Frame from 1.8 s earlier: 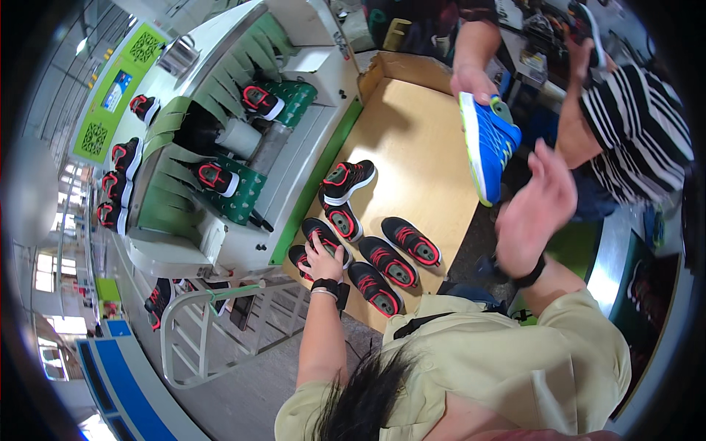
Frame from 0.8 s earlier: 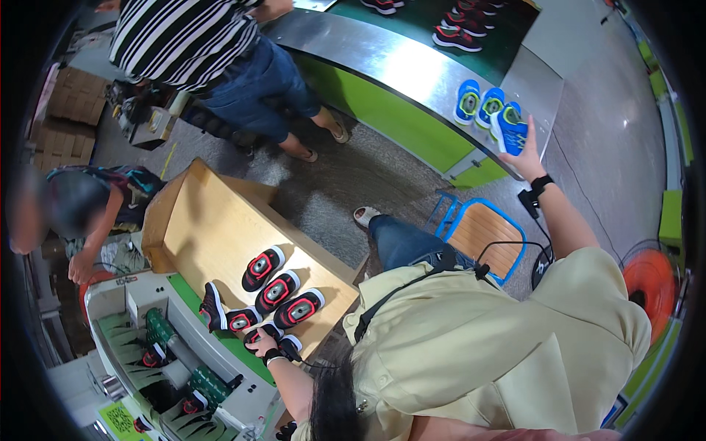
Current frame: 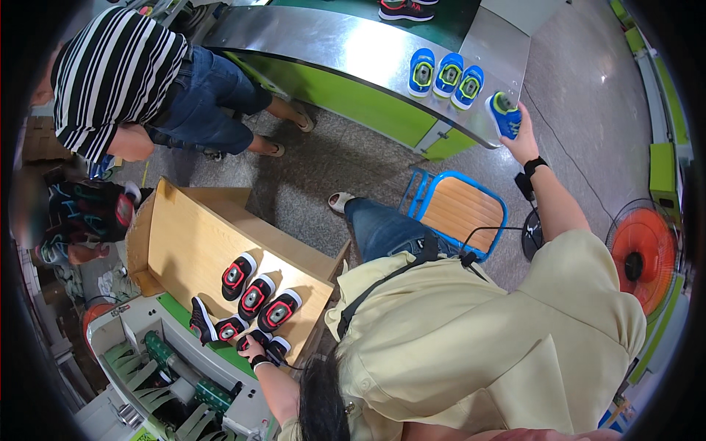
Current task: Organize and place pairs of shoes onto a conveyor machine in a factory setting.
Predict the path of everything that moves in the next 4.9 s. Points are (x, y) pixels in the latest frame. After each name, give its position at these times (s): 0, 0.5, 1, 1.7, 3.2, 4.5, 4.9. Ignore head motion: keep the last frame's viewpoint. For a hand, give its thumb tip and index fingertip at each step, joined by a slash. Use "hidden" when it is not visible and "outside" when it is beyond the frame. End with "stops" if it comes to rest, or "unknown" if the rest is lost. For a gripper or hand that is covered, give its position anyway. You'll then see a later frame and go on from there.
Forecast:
blue and lime sneaker: (504, 116) (484, 113) (485, 88) hidden hidden hidden hidden
black and red sneaker: hidden (204, 318) (204, 318) (204, 318) (209, 414) (193, 421) (193, 421)
black and red sneaker: (237, 276) (237, 276) (237, 276) (237, 276) (151, 359) (144, 400) (144, 400)
black and red sneaker: hidden hidden hidden hidden hidden (230, 277) (215, 381)
left hand: (244, 331)/(234, 348) (248, 333)/(234, 350) (257, 328)/(245, 345) (261, 325)/(250, 343) (205, 402)/(217, 417) (239, 325)/(236, 348) (198, 384)/(211, 399)
right hand: (503, 134)/(522, 103) (482, 106)/(499, 109) (457, 87)/(458, 74) (210, 270)/(198, 283) (155, 326)/(140, 329) (225, 290)/(211, 282) (237, 333)/(221, 328)

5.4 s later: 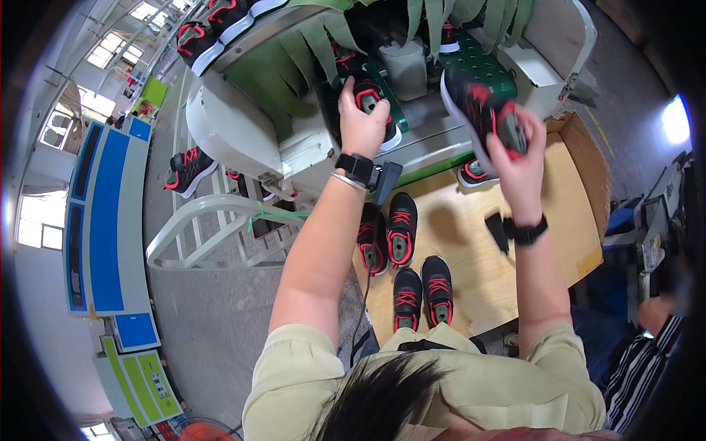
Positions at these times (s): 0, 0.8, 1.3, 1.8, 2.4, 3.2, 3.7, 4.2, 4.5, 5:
black and red sneaker: (483, 116) (469, 60) hidden hidden hidden hidden hidden hidden hidden hidden
black and red sneaker: (373, 110) (364, 88) (364, 88) (364, 88) (364, 88) hidden hidden hidden hidden hidden
black and red sneaker: hidden (515, 205) (482, 228) (389, 163) (385, 121) (370, 108) stops
black and red sneaker: (438, 291) (438, 291) (438, 291) (444, 288) (501, 88) (488, 88) (488, 88) (488, 88) hidden hidden
black and red sneaker: (478, 172) (478, 172) (478, 172) (478, 172) (478, 172) (487, 184) (435, 237) (442, 238) stops
black and red sneaker: hidden hidden hidden hidden hidden hidden (538, 200) (507, 196) (484, 199) (464, 225)
left hand: (386, 102)/(353, 81) (407, 241)/(393, 213) (402, 222)/(401, 210) (394, 167)/(358, 130) (404, 126)/(359, 92) (407, 188)/(378, 155) (412, 236)/(396, 211) (429, 237)/(415, 210) (411, 238)/(395, 212) (414, 234)/(398, 208)
right hand: (493, 140)/(515, 114) (478, 274)/(482, 260) (489, 252)/(497, 229) (440, 318)/(449, 278) (509, 98)/(520, 75) (480, 185)/(495, 173) (429, 238)/(432, 213) (519, 169)/(530, 156) (482, 190)/(490, 191) (455, 225)/(466, 197)

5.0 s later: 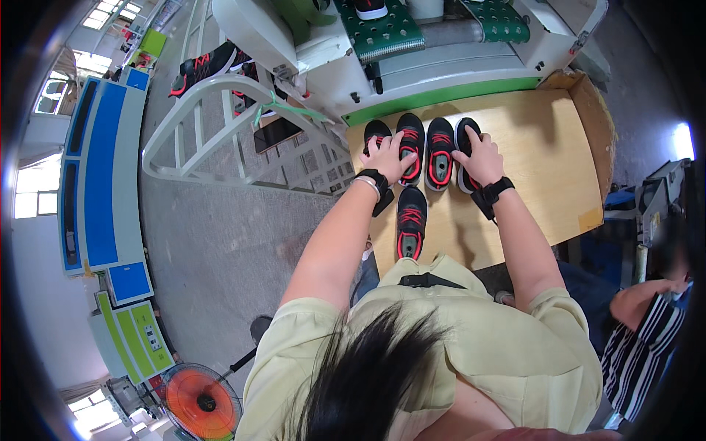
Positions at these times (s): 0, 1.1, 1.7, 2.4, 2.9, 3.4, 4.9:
black and red sneaker: (439, 152) (453, 221) (433, 219) stops
black and red sneaker: (468, 149) (479, 208) (456, 214) (460, 209) (463, 205) outside outside
black and red sneaker: hidden hidden (504, 139) (441, 142) (385, 18) outside outside
left hand: (415, 158)/(400, 133) (418, 168)/(394, 132) (397, 235)/(386, 233) (418, 126)/(413, 115) (390, 14)/outside (419, 147)/(410, 114) (412, 161)/(398, 135)
right hand: (457, 153)/(469, 127) (457, 233)/(475, 213) (453, 215)/(467, 188) (467, 155)/(476, 123) (460, 232)/(476, 195) (493, 9)/outside (525, 136)/(547, 114)

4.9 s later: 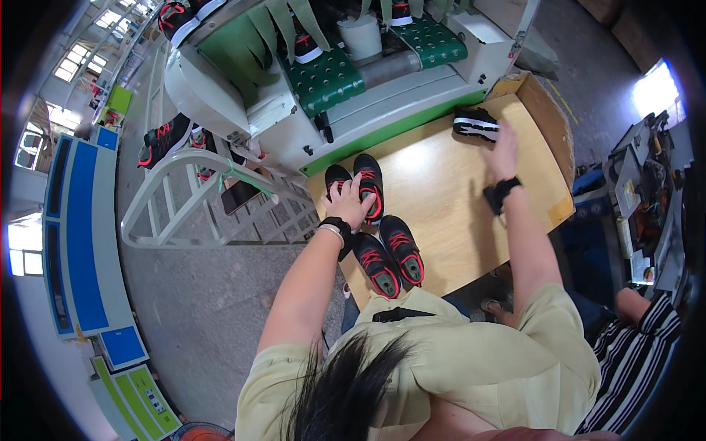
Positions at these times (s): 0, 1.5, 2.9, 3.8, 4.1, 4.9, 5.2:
black and red sneaker: (475, 126) (396, 177) stops
black and red sneaker: hidden hidden (435, 153) (438, 180) (437, 178) (367, 114) (317, 51)
left hand: (374, 198)/(357, 175) (381, 200)/(360, 174) (384, 208)/(361, 174) (382, 207)/(359, 172) unknown
right hand: (481, 149)/(499, 124) (392, 196)/(405, 162) (440, 132)/(453, 127) (439, 185)/(458, 179) (433, 179)/(455, 171) (396, 203)/(409, 164) (396, 197)/(413, 164)

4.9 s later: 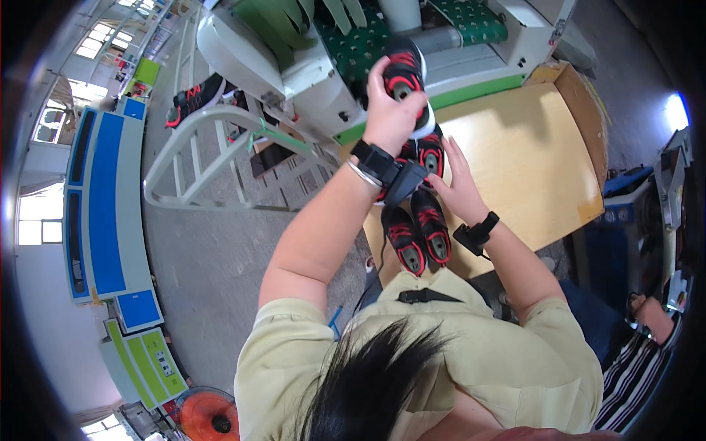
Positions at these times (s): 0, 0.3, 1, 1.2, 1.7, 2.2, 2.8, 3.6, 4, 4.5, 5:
black and red sneaker: (431, 154) (430, 153) outside outside outside outside hidden hidden hidden hidden hidden
black and red sneaker: (406, 84) (354, 21) (350, 15) (350, 15) (350, 15) (350, 15) hidden hidden hidden hidden hidden
black and red sneaker: hidden hidden (445, 148) (450, 156) (434, 156) (420, 176) (420, 176) (420, 176) (420, 176) (420, 176) (454, 132)
black and red sneaker: hidden hidden hidden hidden hidden hidden hidden (494, 240) (495, 146) (401, 148) (351, 20)
left hand: (423, 94)/(388, 60) (374, 26)/(335, 15) (418, 176)/(412, 150) (414, 177)/(409, 151) (420, 190)/(410, 146) (425, 186)/(416, 141) (470, 307)/(507, 302) (447, 440)/(445, 424) (530, 361)/(526, 344) (425, 116)/(420, 99) (381, 33)/(343, 17)
right hand: (429, 179)/(445, 141) (429, 174)/(449, 142) (454, 53)/(465, 34) (453, 155)/(461, 137) (438, 155)/(456, 131) (469, 258)/(466, 206) (467, 258)/(466, 209) (464, 261)/(454, 209) (520, 152)/(534, 125) (461, 154)/(468, 117) (470, 144)/(477, 122)

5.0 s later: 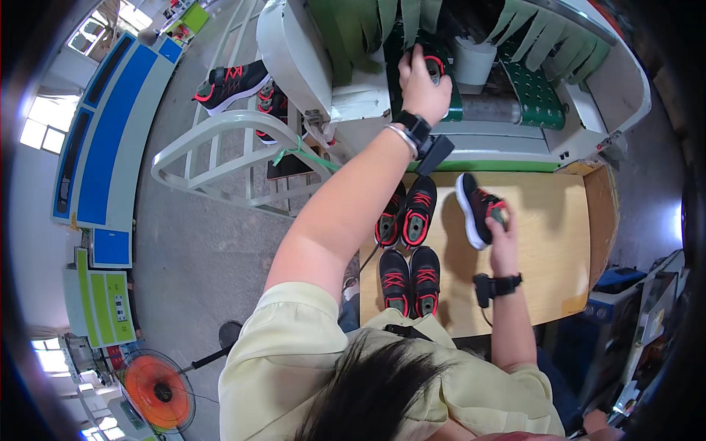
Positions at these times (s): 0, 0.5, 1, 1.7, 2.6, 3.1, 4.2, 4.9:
black and red sneaker: (481, 209) (519, 67) (521, 61) (521, 61) (521, 61) hidden hidden hidden
black and red sneaker: hidden hidden hidden (537, 226) (460, 209) (422, 72) (412, 56) hidden
black and red sneaker: (419, 211) (419, 211) (419, 211) (419, 211) (419, 211) (423, 212) (520, 63) hidden
black and red sneaker: hidden hidden hidden hidden hidden hidden (510, 190) (477, 188)
left hand: (446, 81)/(415, 49) (448, 177)/(429, 127) (425, 246)/(425, 195) (416, 245)/(418, 191) (464, 222)/(455, 192) (446, 88)/(399, 59) (398, 213)/(399, 196) (430, 237)/(431, 202)
right hand: (487, 217)/(501, 197) (517, 97)/(543, 77) (453, 314)/(466, 266) (472, 268)/(493, 242) (457, 252)/(455, 249) (417, 226)/(433, 193) (470, 286)/(476, 267) (484, 216)/(498, 201)

